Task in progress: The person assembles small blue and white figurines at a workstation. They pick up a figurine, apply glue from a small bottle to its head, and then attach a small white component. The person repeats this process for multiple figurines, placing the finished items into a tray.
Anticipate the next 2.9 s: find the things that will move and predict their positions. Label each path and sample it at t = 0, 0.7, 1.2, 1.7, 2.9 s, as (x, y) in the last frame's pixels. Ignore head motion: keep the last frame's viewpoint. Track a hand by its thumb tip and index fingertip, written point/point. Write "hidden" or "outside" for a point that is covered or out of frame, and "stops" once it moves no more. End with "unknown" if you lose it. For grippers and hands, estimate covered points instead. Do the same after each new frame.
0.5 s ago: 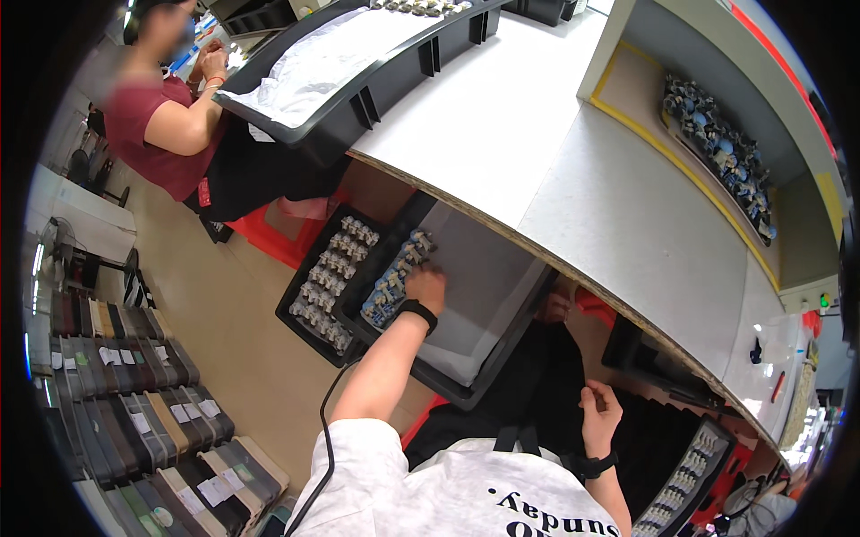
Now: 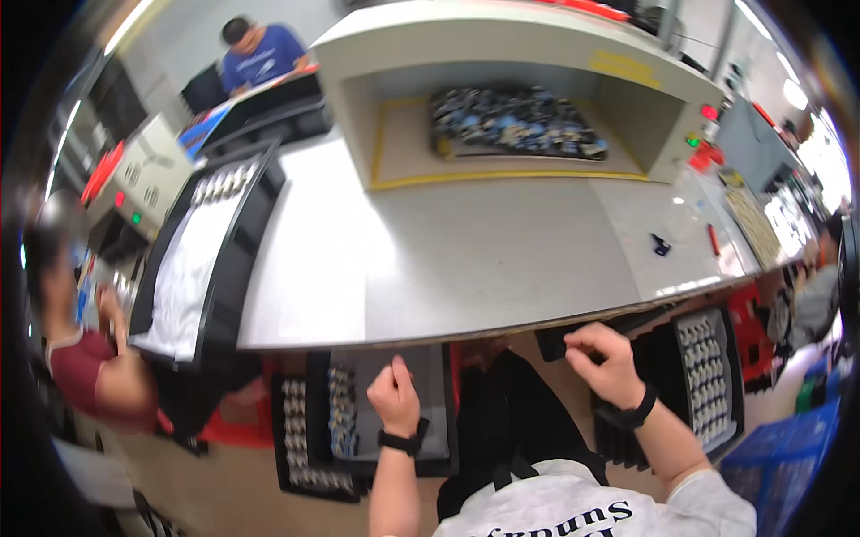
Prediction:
left hand: (397, 358)/(405, 376) (492, 317)/(492, 305) (502, 318)/(503, 309) (499, 319)/(500, 308) (508, 374)/(512, 354)
right hand: (572, 353)/(571, 341) (548, 119)/(539, 106) (548, 96)/(539, 84) (558, 105)/(546, 88) (546, 391)/(534, 372)

